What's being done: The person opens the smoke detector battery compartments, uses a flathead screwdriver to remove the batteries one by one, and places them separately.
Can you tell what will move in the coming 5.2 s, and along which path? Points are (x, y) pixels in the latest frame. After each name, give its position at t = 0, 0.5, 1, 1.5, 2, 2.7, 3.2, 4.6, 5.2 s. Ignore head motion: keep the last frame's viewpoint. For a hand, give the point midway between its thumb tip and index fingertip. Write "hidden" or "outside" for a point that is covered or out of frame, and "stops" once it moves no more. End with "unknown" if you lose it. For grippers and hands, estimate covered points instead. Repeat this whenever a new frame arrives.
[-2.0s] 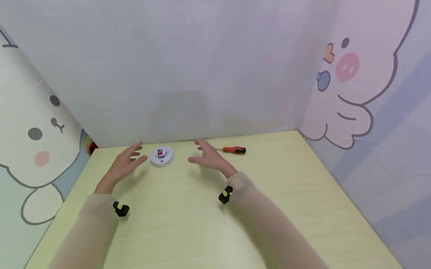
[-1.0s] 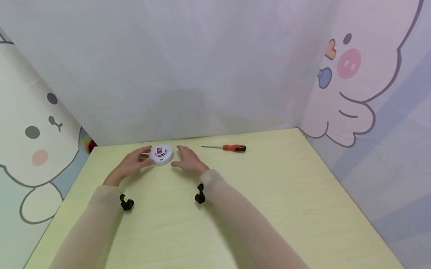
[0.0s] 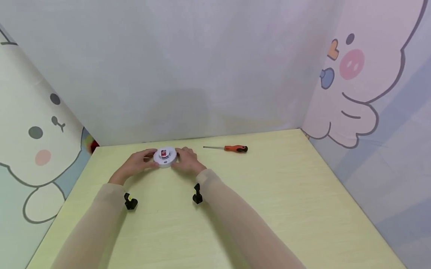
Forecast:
white round smoke detector: (165, 156) (168, 158) (171, 158) (184, 156) (201, 165) (213, 176) (213, 181) stops
left hand: (155, 158) (157, 160) (162, 161) (175, 159) (193, 167) (205, 178) (206, 184) (201, 184) (203, 188)
right hand: (171, 158) (172, 158) (176, 159) (189, 158) (208, 167) (221, 178) (221, 184) stops

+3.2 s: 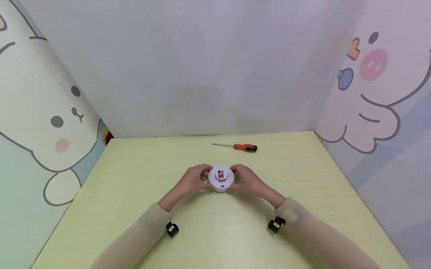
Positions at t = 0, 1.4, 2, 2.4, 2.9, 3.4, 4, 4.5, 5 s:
white round smoke detector: (221, 179) (220, 180) (219, 180) (219, 180) (220, 180) (219, 180) (218, 178) (218, 174) (218, 169)
left hand: (214, 181) (209, 181) (210, 184) (211, 184) (212, 185) (211, 184) (209, 182) (209, 178) (208, 170)
right hand: (229, 182) (232, 181) (231, 184) (229, 184) (229, 183) (228, 182) (228, 180) (228, 177) (227, 171)

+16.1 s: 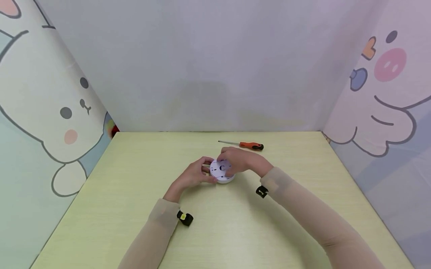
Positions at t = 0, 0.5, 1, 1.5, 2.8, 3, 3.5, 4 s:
white plastic cover plate: (222, 168) (221, 168) (221, 168) (222, 168) (267, 154) (270, 156) (273, 158) (273, 159)
right hand: (221, 170) (221, 170) (221, 171) (222, 169) (271, 156) (275, 158) (279, 161) (280, 162)

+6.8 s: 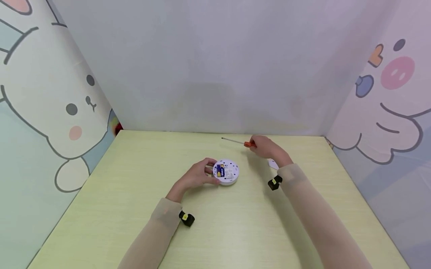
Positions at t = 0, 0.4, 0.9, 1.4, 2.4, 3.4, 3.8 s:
orange-handled screwdriver: (246, 144) (249, 146) (256, 152) (257, 155) stops
right hand: (252, 148) (255, 150) (261, 157) (262, 160) stops

